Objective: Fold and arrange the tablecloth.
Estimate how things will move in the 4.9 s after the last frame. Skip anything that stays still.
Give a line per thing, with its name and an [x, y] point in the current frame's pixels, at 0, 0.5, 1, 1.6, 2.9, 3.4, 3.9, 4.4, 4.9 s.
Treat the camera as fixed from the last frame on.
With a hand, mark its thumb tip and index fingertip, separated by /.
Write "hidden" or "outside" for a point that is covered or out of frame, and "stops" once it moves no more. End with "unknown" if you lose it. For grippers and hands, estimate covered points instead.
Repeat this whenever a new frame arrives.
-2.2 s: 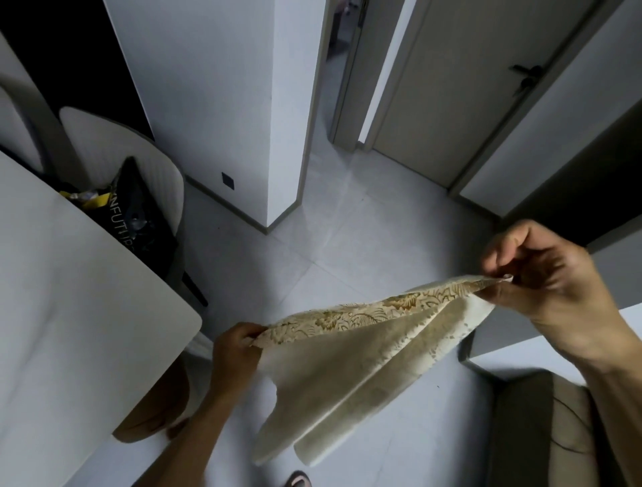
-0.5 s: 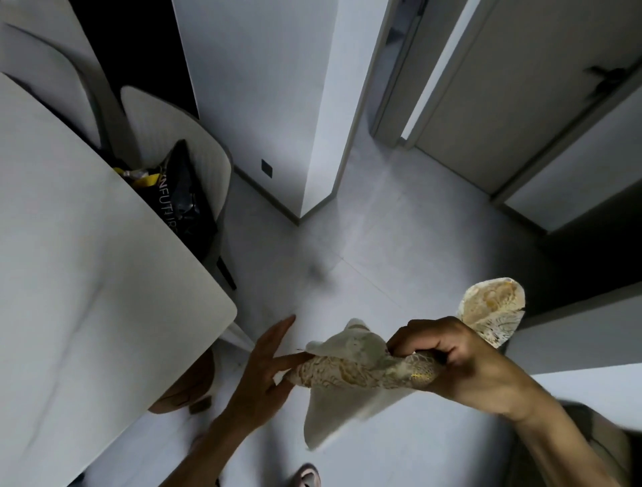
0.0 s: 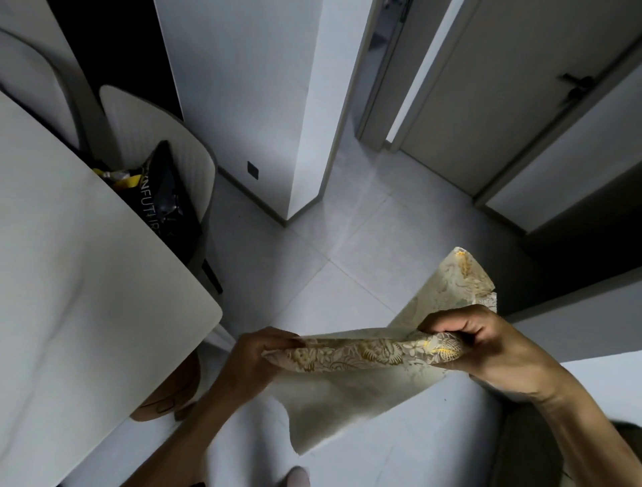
cream and gold lace tablecloth: [376, 367] [358, 383] [336, 367] [305, 379] [308, 393] [319, 360] [316, 308] [261, 299] [321, 378]
left hand: [293, 353]/[304, 341] [286, 341]/[290, 324] [317, 341]/[323, 321] [232, 325]/[245, 314] [302, 346]/[298, 344] [301, 274]/[297, 265] [309, 190]/[317, 180] [188, 145]/[195, 133] [256, 184]/[261, 186]
right hand: [419, 360]/[422, 360] [415, 378]/[431, 379] [353, 358]/[352, 366] [354, 342]/[346, 346] [335, 360]/[333, 387] [376, 333]/[362, 330] [368, 349]/[371, 363] [375, 322]/[376, 332] [429, 414]/[440, 431]

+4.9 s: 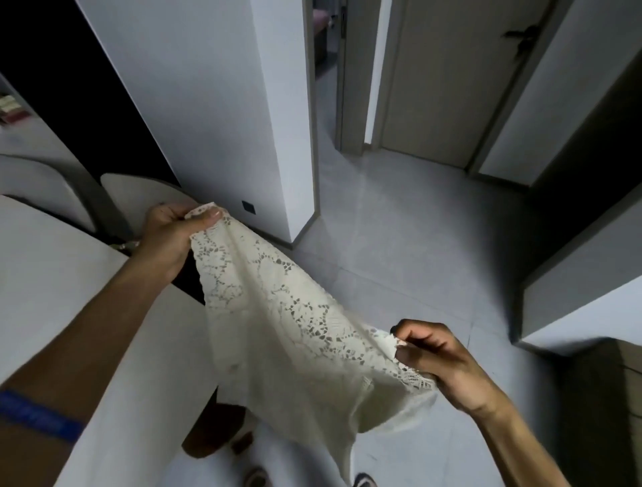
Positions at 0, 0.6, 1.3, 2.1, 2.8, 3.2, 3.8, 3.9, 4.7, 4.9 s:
cream and gold lace tablecloth: [301, 346] [300, 304] [300, 326] [288, 281] [268, 267] [305, 308] [336, 306] [337, 305] [350, 304] [352, 294]
left hand: [219, 213]/[222, 213] [259, 189]/[263, 176] [228, 202]/[226, 197] [225, 154]/[222, 144] [155, 109]/[146, 91] [165, 207]/[162, 206] [186, 254]/[194, 248] [188, 257]/[196, 256] [219, 248]/[215, 253] [220, 243]/[217, 246]
right hand: [393, 352]/[404, 362] [366, 404]/[386, 403] [377, 450]/[381, 418] [383, 399]/[384, 372] [383, 353]/[376, 356] [443, 279]/[440, 289] [478, 263]/[482, 278] [478, 260]/[483, 274] [481, 248]/[488, 259] [477, 249]/[482, 260]

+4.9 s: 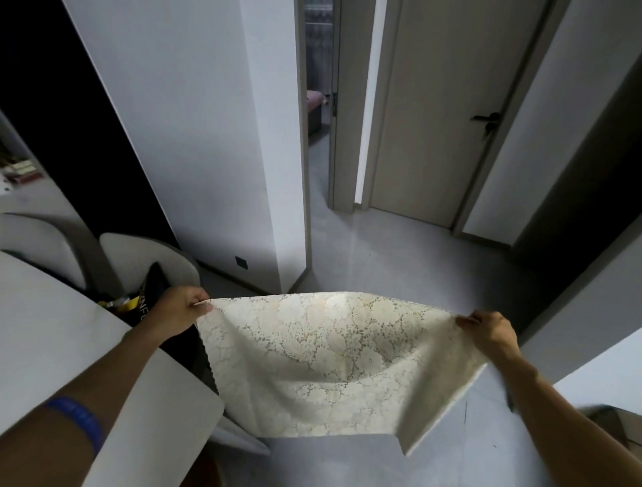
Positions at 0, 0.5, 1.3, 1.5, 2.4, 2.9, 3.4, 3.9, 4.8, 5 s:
cream and gold lace tablecloth: [336, 362] [336, 358] [328, 381] [324, 382] [342, 480] outside [260, 486] [248, 440] [255, 420] [267, 421]
left hand: [208, 309]/[205, 312] [202, 338]/[205, 329] [231, 312]/[232, 311] [236, 324]/[259, 327] [344, 435]/[341, 433] [313, 466]/[319, 464] [248, 436]/[249, 436] [216, 421]/[224, 397] [190, 381]/[191, 370] [196, 376]/[197, 368]
right hand: [455, 316]/[461, 327] [458, 303]/[462, 311] [442, 331]/[437, 330] [439, 366]/[431, 353] [350, 421]/[339, 424] [348, 477]/[332, 478] outside/[285, 474] [296, 483]/[293, 456] [340, 387]/[344, 391] [358, 362]/[362, 365]

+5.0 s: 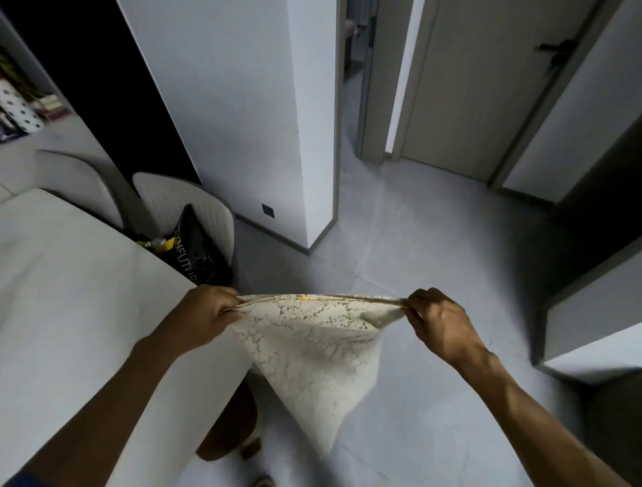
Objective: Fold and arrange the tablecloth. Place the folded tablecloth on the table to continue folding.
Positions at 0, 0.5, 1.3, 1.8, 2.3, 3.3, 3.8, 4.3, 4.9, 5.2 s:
cream and gold lace tablecloth: [316, 356] [343, 324] [325, 324] [319, 315] [327, 293] [322, 310] [297, 332] [164, 365] outside outside
left hand: [246, 311]/[245, 303] [249, 303]/[251, 296] [247, 284]/[251, 276] [238, 277]/[239, 263] [244, 258]/[247, 248] [255, 306]/[254, 298] [195, 302]/[204, 298] [27, 323]/[30, 330] outside outside
right hand: [408, 308]/[412, 311] [432, 279]/[430, 277] [426, 283]/[434, 275] [416, 262]/[428, 270] [405, 267]/[402, 265] [393, 258]/[389, 270] [371, 249]/[365, 262] [253, 216]/[252, 233] outside outside

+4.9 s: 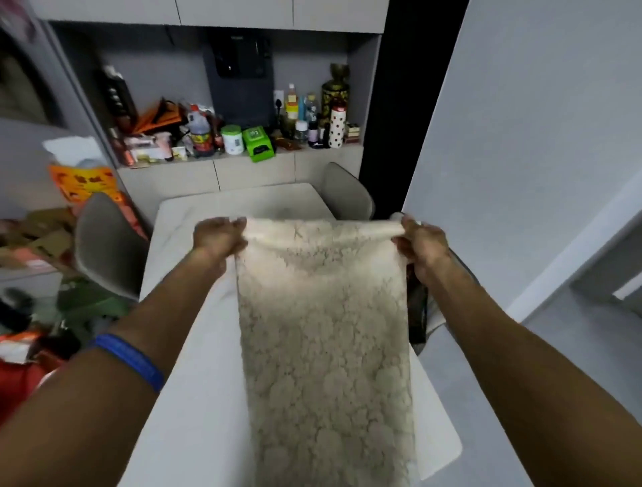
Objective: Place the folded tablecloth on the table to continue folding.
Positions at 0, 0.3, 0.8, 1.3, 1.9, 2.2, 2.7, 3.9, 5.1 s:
cream and gold lace tablecloth: [326, 351] [276, 185] [275, 331] [280, 360] [280, 350] [279, 349] [277, 349] [280, 343] [284, 367]
left hand: [247, 221]/[244, 226] [164, 127]/[167, 131] [217, 408]/[205, 432] [228, 469]/[222, 475] [232, 358]/[229, 352] [235, 338]/[225, 337] [227, 339]/[226, 343] [241, 342]/[229, 340] outside
right hand: [401, 220]/[394, 227] [392, 146]/[386, 145] [353, 378]/[353, 384] [360, 437]/[366, 427] [331, 362]/[330, 347] [315, 363]/[318, 344] [309, 364]/[313, 343] [307, 349]/[310, 330] outside/[347, 480]

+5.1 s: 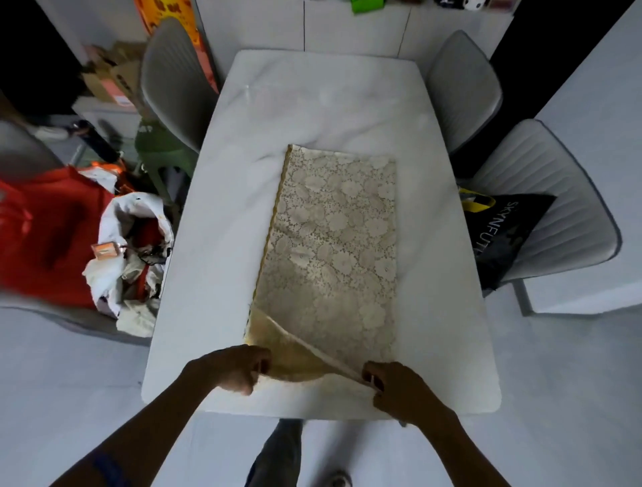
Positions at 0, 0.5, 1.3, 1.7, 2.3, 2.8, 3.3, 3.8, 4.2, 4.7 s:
cream and gold lace tablecloth: [329, 261] [326, 296] [326, 296] [329, 284] [330, 244] [330, 230] stops
left hand: [234, 399]/[254, 389] [287, 364]/[293, 337] [248, 403]/[241, 403] [230, 376]/[243, 367] [266, 254]/[265, 259] [272, 225]/[273, 232] [262, 299]/[256, 293] [257, 300]/[251, 303] [257, 308]/[254, 311] [249, 307]/[246, 309]
right hand: [378, 402]/[367, 390] [360, 404]/[359, 365] [379, 431]/[394, 424] [408, 388]/[394, 380] [399, 288]/[402, 288] [393, 252]/[390, 255] [382, 310]/[390, 308] [389, 317]/[394, 329] [388, 323]/[392, 332] [395, 321]/[396, 318]

